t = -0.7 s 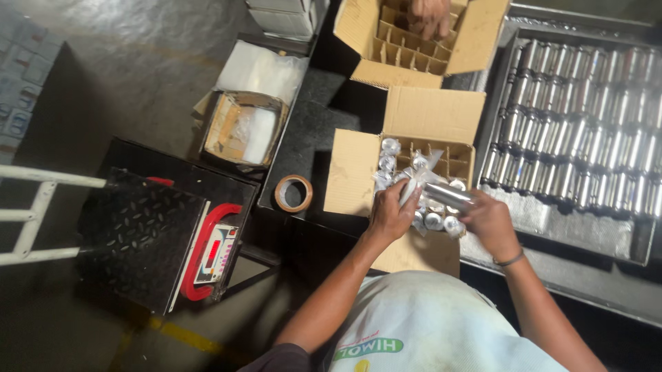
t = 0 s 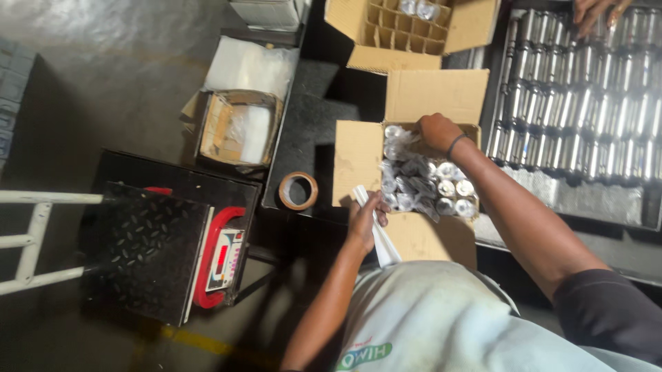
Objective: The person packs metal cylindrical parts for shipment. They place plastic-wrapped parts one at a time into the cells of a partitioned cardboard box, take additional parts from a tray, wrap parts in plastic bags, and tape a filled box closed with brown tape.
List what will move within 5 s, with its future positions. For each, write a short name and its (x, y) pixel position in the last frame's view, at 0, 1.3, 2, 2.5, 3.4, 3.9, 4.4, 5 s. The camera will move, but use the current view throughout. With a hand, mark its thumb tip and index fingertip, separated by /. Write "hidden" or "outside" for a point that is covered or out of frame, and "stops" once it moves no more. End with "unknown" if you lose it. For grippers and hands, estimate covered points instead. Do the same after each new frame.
stack of white plastic bags: (376, 229) (419, 190) (414, 185) (423, 206) (381, 214) (433, 199) (439, 190) (417, 180)
shiny metal cylinder: hidden hidden (499, 181) (435, 199) (412, 134) stops
clear plastic bag: (412, 139) (424, 146) (424, 146) (424, 146) (424, 146) hidden hidden hidden
clear plastic bag: hidden (441, 193) (443, 174) (413, 189) (412, 132) stops
clear plastic bag: hidden hidden hidden hidden hidden hidden (445, 218) (439, 168)
left hand: (378, 193)/(380, 199) (437, 199)/(432, 196) (428, 182)/(419, 183) (441, 206)/(448, 199) (388, 195)/(391, 187) (431, 177)/(436, 173) (459, 192)/(453, 187) (433, 176)/(421, 181)
right hand: (407, 153)/(409, 138) (445, 200)/(440, 178) (520, 184)/(505, 193) (449, 196)/(444, 182) (418, 178)/(420, 173) (448, 196)/(456, 189) (459, 205)/(461, 174) (517, 146)/(512, 152)

